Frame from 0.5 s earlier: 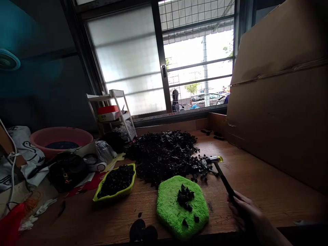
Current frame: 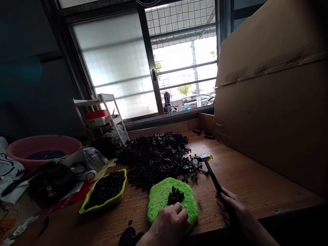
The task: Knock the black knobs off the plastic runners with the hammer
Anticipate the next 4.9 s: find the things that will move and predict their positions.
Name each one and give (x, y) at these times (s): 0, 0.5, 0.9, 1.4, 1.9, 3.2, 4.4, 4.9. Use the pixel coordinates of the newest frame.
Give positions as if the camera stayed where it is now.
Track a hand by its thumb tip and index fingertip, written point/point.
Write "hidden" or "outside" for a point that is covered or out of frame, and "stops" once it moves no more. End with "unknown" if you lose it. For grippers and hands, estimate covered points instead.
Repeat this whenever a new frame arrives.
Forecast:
hammer with black handle and yellow tip: (215, 180) (217, 181) (218, 181) (219, 180) (218, 180) (217, 178) (221, 180) (223, 175)
left hand: (185, 217)/(184, 221) (168, 197)/(168, 196) (169, 196)/(168, 198) (163, 202)/(164, 201) (157, 196)/(158, 197) (158, 185)/(159, 187) (158, 195)/(158, 197) (195, 178)/(198, 166)
right hand: (219, 192)/(218, 197) (221, 191)/(219, 196) (222, 191)/(219, 195) (224, 192)/(221, 195) (223, 191)/(220, 195) (223, 191)/(220, 194) (226, 191)/(222, 193) (228, 189)/(221, 191)

